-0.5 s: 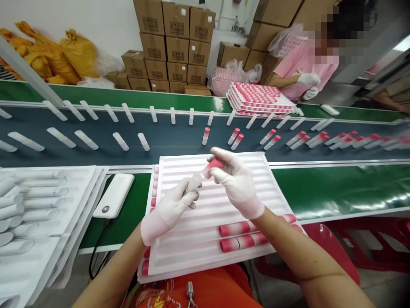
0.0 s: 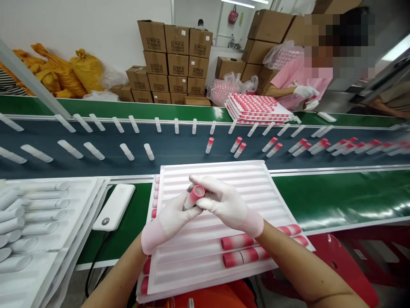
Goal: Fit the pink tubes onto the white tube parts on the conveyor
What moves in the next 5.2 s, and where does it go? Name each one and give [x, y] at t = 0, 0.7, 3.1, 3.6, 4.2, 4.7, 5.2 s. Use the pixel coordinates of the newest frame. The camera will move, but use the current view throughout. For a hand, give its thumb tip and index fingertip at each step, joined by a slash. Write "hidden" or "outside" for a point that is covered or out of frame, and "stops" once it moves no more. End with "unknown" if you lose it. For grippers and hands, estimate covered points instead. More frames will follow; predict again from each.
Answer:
pink gradient tube: [197, 193] [220, 142] [242, 145] stops
white tube part: [190, 202] [216, 149] [238, 153] stops
pink gradient tube: [233, 243] [233, 243] [194, 188] [201, 134] [209, 144] stops
white tube part: [149, 151] [149, 151] [190, 195] [195, 143] [207, 152] stops
pink gradient tube: [233, 258] [233, 258] [233, 258] [233, 258] [236, 260] [226, 184] [206, 190]
white tube part: [127, 151] [127, 151] [127, 151] [127, 151] [154, 153] [212, 200] [199, 199]
left hand: [203, 204]/[200, 202] [163, 149]/[147, 138] unknown
right hand: [196, 200]/[187, 180] [218, 143]/[218, 142] [183, 193]/[184, 183] [197, 139]/[197, 138] [238, 265]/[216, 253] [228, 186]/[225, 159] [202, 198]/[198, 183]

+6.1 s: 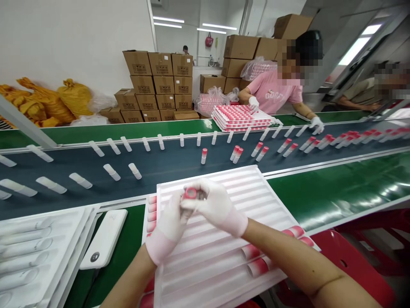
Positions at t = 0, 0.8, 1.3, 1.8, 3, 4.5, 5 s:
pink gradient tube: [191, 193] [242, 161] stops
white tube part: [187, 201] [241, 170] stops
pink gradient tube: [258, 267] [258, 267] [229, 203] [217, 210] [199, 214] [212, 160] [212, 160]
white tube part: [135, 171] [170, 197] [199, 219] [203, 227] [195, 223] [210, 167] [210, 167]
pink gradient tube: hidden hidden [260, 272] [260, 272] [260, 272] [258, 264] [240, 241]
white tube part: [112, 172] [112, 172] [112, 172] [112, 172] [112, 172] [145, 164] [198, 224]
right hand: [183, 196]/[187, 188] [250, 246]/[230, 251] [230, 201]/[223, 176] [214, 206]/[212, 191] [189, 222]/[193, 211] [256, 263]/[241, 261] [249, 254]/[236, 258]

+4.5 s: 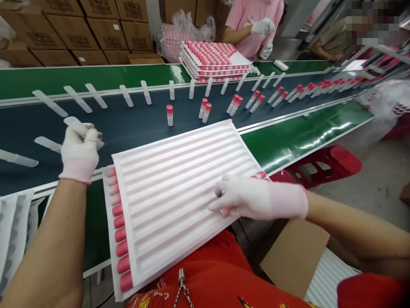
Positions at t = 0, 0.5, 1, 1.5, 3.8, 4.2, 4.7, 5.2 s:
pink gradient tube: [227, 210] [208, 197] [181, 177] [166, 182] hidden hidden hidden hidden
white tube part: [77, 127] [157, 186] [161, 186] [156, 196] [210, 121] stops
pink gradient tube: hidden hidden hidden hidden [230, 192] [199, 170] [183, 176] [180, 165]
white tube part: [49, 145] [49, 145] [49, 145] [49, 145] [157, 182] [166, 184] [164, 191] [156, 182]
left hand: [93, 133]/[88, 124] [170, 191]/[171, 186] [169, 192]/[171, 175] [173, 193]/[173, 192] [156, 179]/[155, 176] [166, 181]/[168, 174] [177, 187]/[171, 191] [178, 184]/[186, 179]
right hand: [225, 208]/[212, 209] [220, 202]/[208, 208] [179, 179]/[174, 166] [161, 198]/[147, 175] [240, 193]/[235, 195] [208, 171]/[204, 164] [192, 174]/[177, 167] [185, 174]/[172, 162]

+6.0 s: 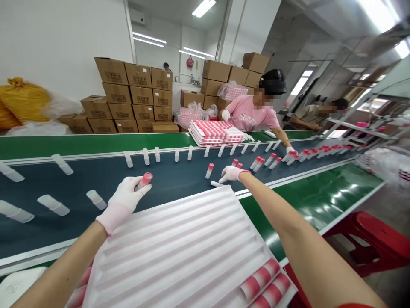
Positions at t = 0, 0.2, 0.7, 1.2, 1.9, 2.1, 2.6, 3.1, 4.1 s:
pink gradient tube: hidden hidden [220, 176] [222, 173] [225, 170] [225, 169] [233, 173] stops
white tube part: [216, 184] [218, 184] [228, 173] [225, 175] [221, 177] [221, 175] [229, 180] stops
pink gradient tube: [146, 179] [155, 175] [172, 173] [185, 173] [192, 167] [192, 167] [207, 177] stops
white tube part: [139, 187] [150, 181] [173, 182] hidden hidden hidden [205, 184] stops
pink gradient tube: hidden hidden hidden hidden hidden hidden [250, 291] [232, 271] [190, 226]
white tube part: [96, 199] [96, 199] [96, 199] [96, 199] [96, 199] [96, 199] [96, 199] [144, 190] [165, 244]
left hand: [149, 185]/[145, 186] [159, 184]/[157, 179] [176, 182]/[176, 177] [188, 182]/[188, 175] [193, 176]/[191, 162] [195, 176]/[190, 158] unknown
right hand: [219, 180]/[223, 178] [214, 182]/[217, 182] [226, 173]/[226, 171] unknown

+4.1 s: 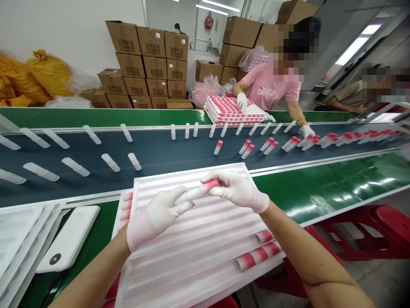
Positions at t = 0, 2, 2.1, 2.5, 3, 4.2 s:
pink gradient tube: [209, 187] [238, 151] stops
white tube part: [189, 196] [233, 159] stops
pink gradient tube: [263, 236] [241, 206] [236, 204] [195, 197] [186, 200] [230, 152]
white tube part: [135, 161] [181, 218] [182, 219] [186, 206] [179, 206] [226, 159]
pink gradient tube: hidden hidden hidden hidden [242, 271] [249, 249]
white tube part: [110, 163] [110, 163] [110, 163] [110, 163] [110, 163] [183, 214]
right hand: [208, 190]/[204, 184] [234, 207]/[241, 194] [230, 203]/[239, 185] [195, 196]/[187, 180] [181, 198]/[180, 188] [253, 247]/[246, 247]

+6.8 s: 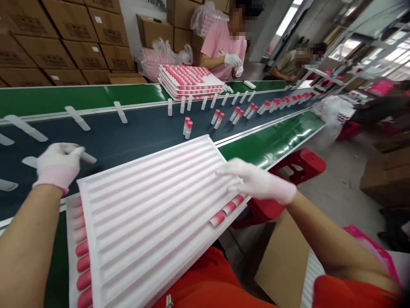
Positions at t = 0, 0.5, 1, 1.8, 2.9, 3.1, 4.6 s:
pink gradient tube: [217, 219] [216, 215] [155, 189] [121, 201] [160, 127] stops
white tube part: [85, 157] [135, 200] [105, 197] [115, 212] [161, 137] stops
pink gradient tube: [229, 208] hidden hidden hidden [228, 208] [225, 194] [172, 127]
white tube part: [31, 162] [31, 162] [31, 162] [31, 162] [134, 189] [165, 199] [171, 137]
left hand: [85, 143]/[81, 155] [94, 187]/[100, 172] [122, 197]/[133, 183] unknown
right hand: [222, 181]/[213, 168] [218, 213]/[214, 209] [156, 190]/[147, 183] [126, 205]/[127, 196] [230, 210]/[227, 208] [223, 199]/[218, 191] [180, 124]/[188, 117]

